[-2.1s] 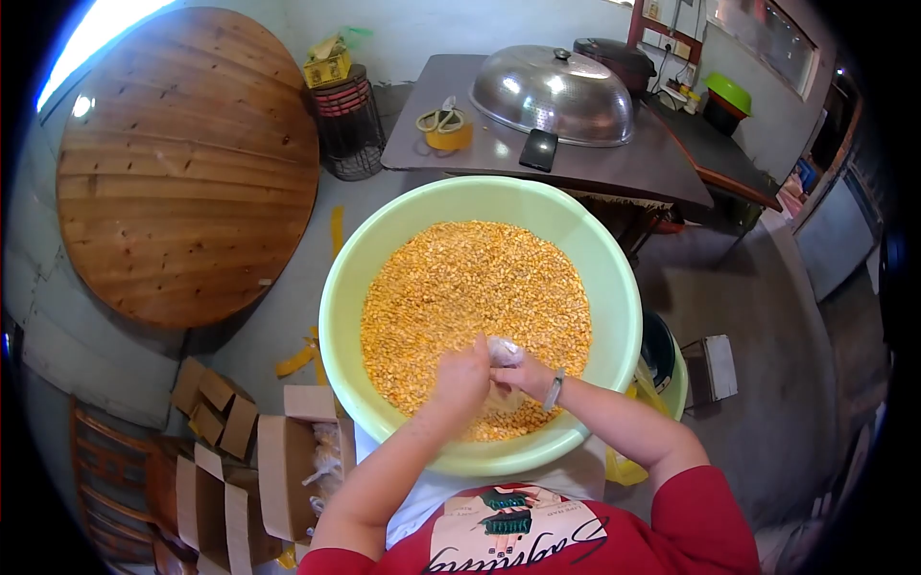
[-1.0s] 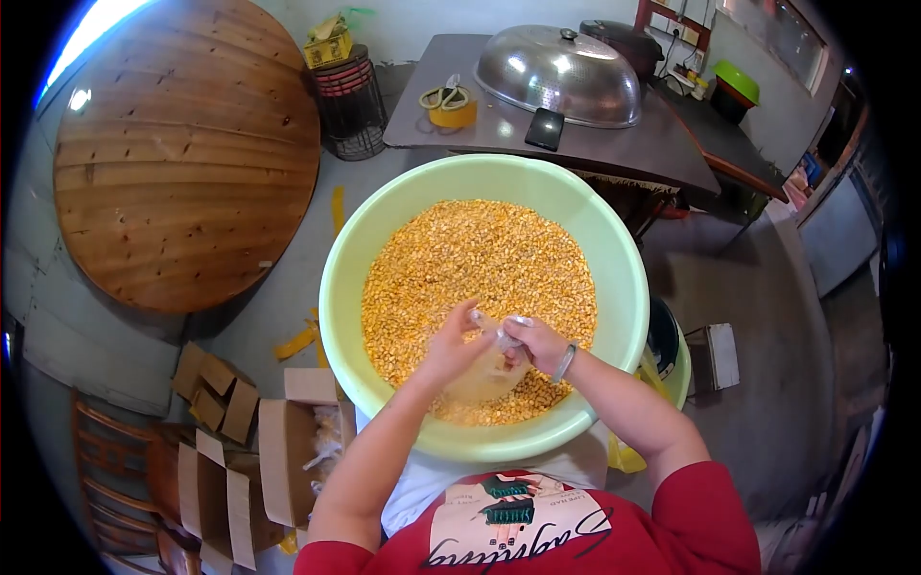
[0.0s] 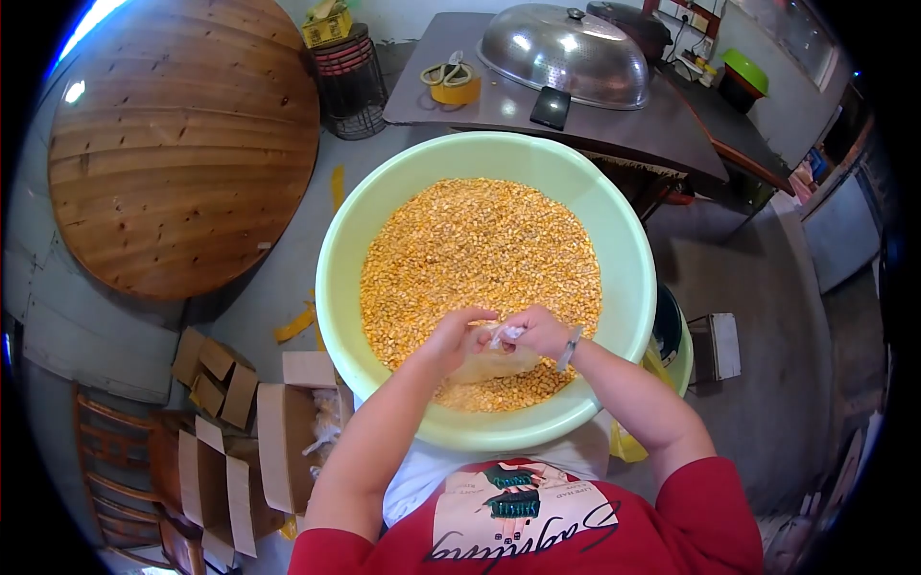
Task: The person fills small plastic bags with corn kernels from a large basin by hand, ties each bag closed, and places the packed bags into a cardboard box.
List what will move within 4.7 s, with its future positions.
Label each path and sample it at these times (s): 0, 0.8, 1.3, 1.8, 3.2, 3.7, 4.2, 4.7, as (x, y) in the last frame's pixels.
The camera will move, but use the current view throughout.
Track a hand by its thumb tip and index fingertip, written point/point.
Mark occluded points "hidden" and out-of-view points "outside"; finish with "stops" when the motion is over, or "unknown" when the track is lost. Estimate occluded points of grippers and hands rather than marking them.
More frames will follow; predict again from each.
clear plastic bag of corn: (491, 358) (481, 352) (475, 353) (493, 355) (488, 342) (292, 328) (287, 440) (327, 453)
left hand: (486, 320)/(495, 314) (458, 319)/(458, 315) (437, 316)/(437, 314) (494, 327)/(495, 308) (479, 316)/(483, 313) (257, 301)/(262, 301) (263, 426)/(269, 430) (322, 452)/(323, 454)
right hand: (499, 336)/(499, 343) (513, 319)/(503, 320) (515, 333)/(513, 339) (502, 325)/(501, 328) (530, 298)/(525, 288) (524, 305)/(519, 300) (519, 311)/(513, 306) (517, 317)/(511, 314)

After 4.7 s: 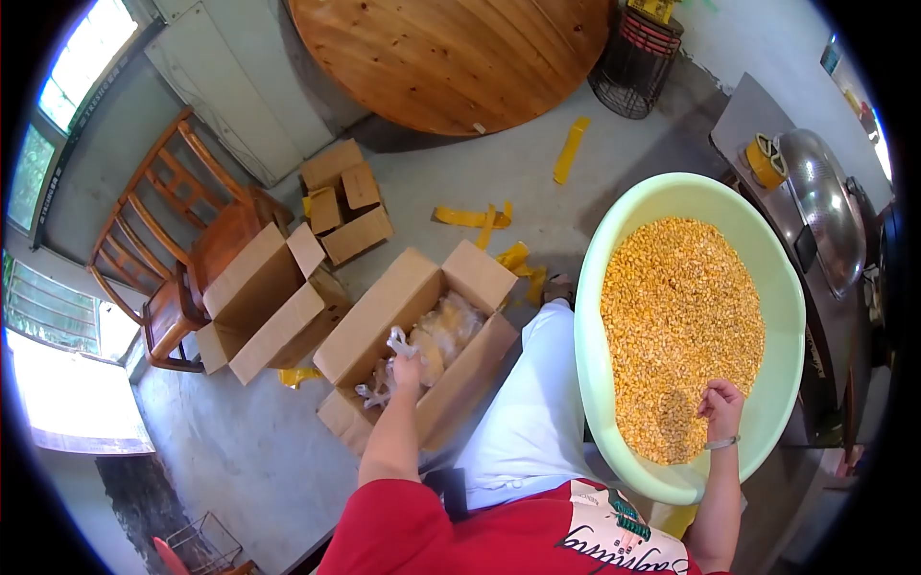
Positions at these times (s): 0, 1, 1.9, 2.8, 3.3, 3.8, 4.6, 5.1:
clear plastic bag of corn: (419, 356) (427, 342) (449, 344) hidden hidden hidden hidden hidden
clear plastic bag: hidden hidden hidden hidden (664, 509) (666, 519) (666, 528) (743, 521)
left hand: (418, 353)/(414, 354) (451, 354)/(446, 361) (452, 384)/(443, 366) (688, 438)/(690, 433) (686, 439)/(686, 434) (688, 446)/(687, 440) (688, 457)/(687, 450) (691, 460)/(692, 451)
right hand: (712, 391)/(711, 385) (704, 391)/(703, 386) (737, 419)/(738, 415) (637, 516)/(656, 513) (636, 517)/(635, 518) (676, 531)/(674, 533) (680, 545)/(682, 540) (757, 542)/(761, 536)

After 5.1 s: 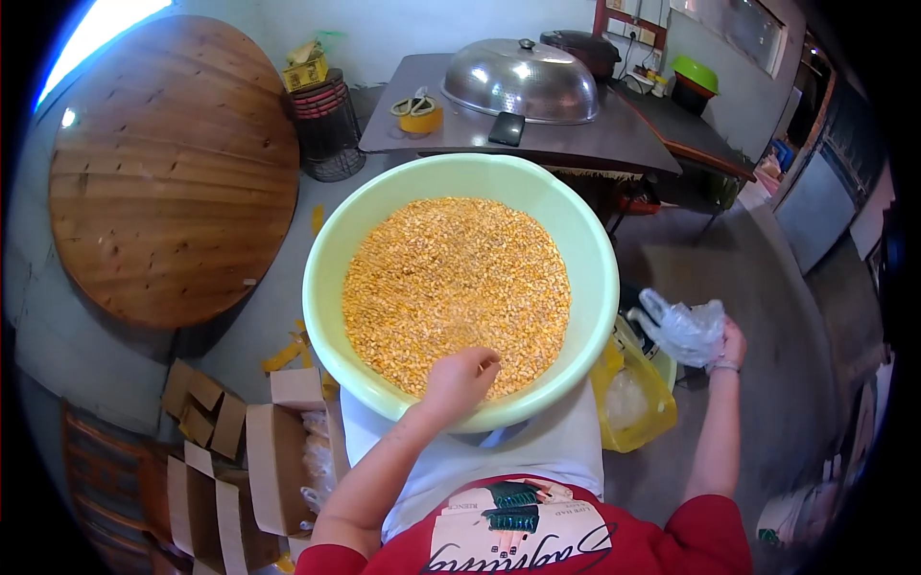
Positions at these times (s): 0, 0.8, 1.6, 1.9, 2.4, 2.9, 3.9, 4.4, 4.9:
clear plastic bag: (685, 329) (448, 275) (434, 286) (433, 292) (419, 297) (419, 328) (438, 299) (440, 305) (442, 321)
left hand: (497, 368)/(495, 362) (402, 268)/(410, 267) (420, 284)/(410, 263) (405, 290)/(402, 291) (410, 294)/(407, 298) (385, 288)/(384, 294) (411, 302)/(396, 302) (410, 310)/(398, 312) (415, 331)/(405, 334)
right hand: (723, 320)/(720, 314) (481, 265)/(481, 260) (447, 284)/(437, 283) (458, 282)/(451, 283) (435, 287)/(430, 282) (439, 331)/(428, 326) (461, 281)/(457, 283) (483, 258)/(479, 251) (463, 314)/(477, 316)

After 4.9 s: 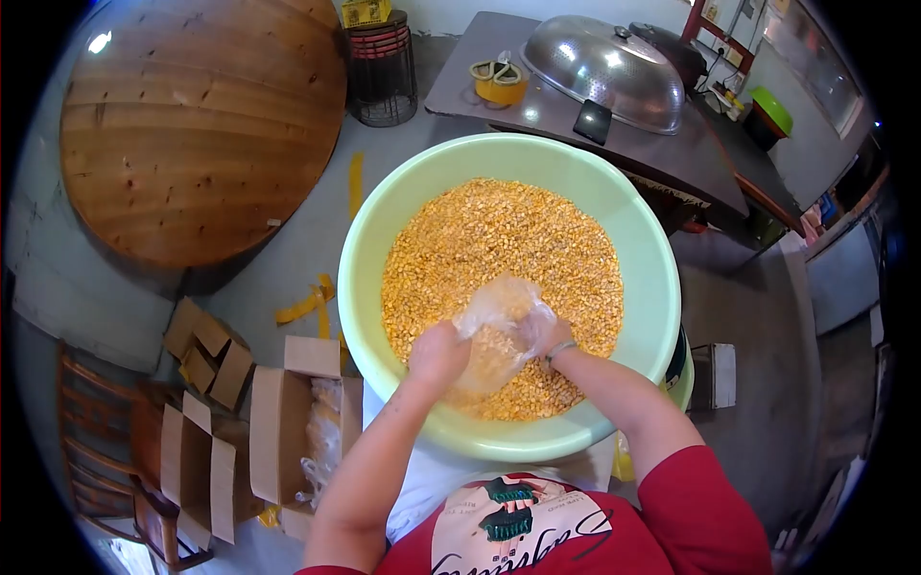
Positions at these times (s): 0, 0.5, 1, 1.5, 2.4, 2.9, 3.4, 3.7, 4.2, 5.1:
left hand: (465, 342)/(452, 340) (463, 333)/(451, 334) (456, 338)/(449, 335) (449, 341)/(444, 335) (454, 341)/(447, 338) (448, 339)/(442, 334) (446, 341)/(440, 336) (442, 339)/(439, 332) (435, 344)/(433, 341) (433, 339)/(431, 337)
right hand: (514, 323)/(526, 325) (560, 261)/(562, 273) (494, 307)/(501, 315) (559, 288)/(550, 289) (538, 327)/(542, 335) (481, 302)/(485, 316) (512, 315)/(504, 319) (529, 361)/(533, 353) (519, 371)/(528, 366) (453, 328)/(450, 331)

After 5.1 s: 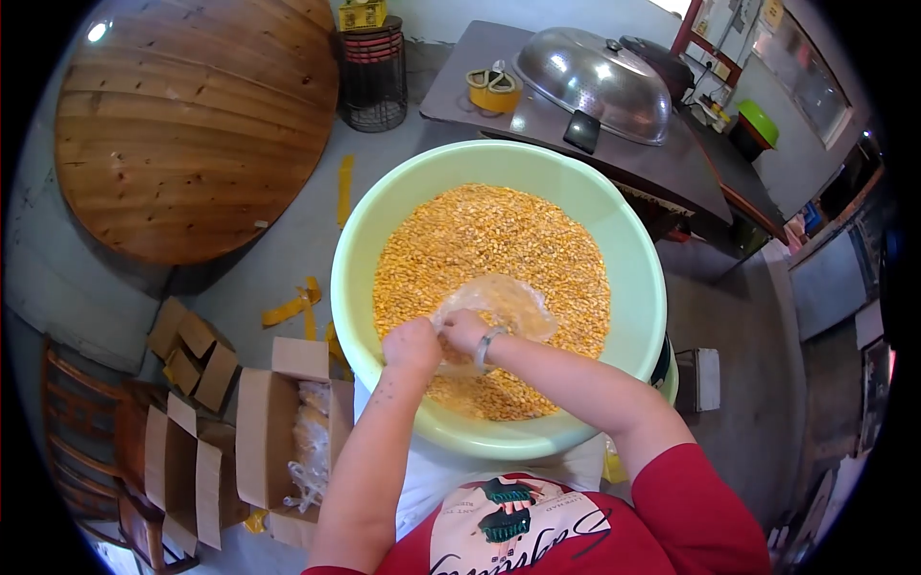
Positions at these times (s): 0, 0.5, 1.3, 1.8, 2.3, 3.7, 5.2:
clear plastic bag: (494, 319) (490, 324) (482, 332) (485, 323) (482, 331) (469, 329) (478, 329)
left hand: (427, 339)/(424, 337) (427, 346)/(422, 340) (409, 352)/(408, 348) (413, 350)/(413, 346) stops
right hand: (446, 329)/(442, 332) (469, 403)/(465, 396) (464, 397)/(472, 400) (428, 332)/(426, 339) (510, 384)/(509, 383) (473, 311)/(483, 318) (478, 361)/(485, 365)

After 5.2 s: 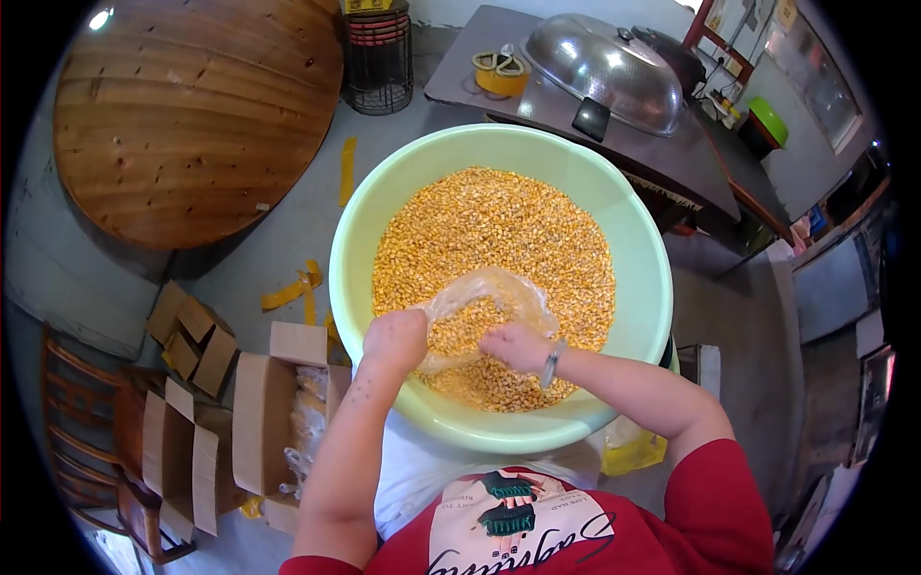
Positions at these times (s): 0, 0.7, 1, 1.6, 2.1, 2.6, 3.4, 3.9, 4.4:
right hand: (479, 351)/(486, 355) (465, 299)/(463, 307) (485, 368)/(481, 364) (475, 389)/(484, 386) (461, 335)/(468, 339) (447, 309)/(443, 312) (507, 387)/(520, 378) (505, 360)/(515, 370) (485, 297)/(489, 304)

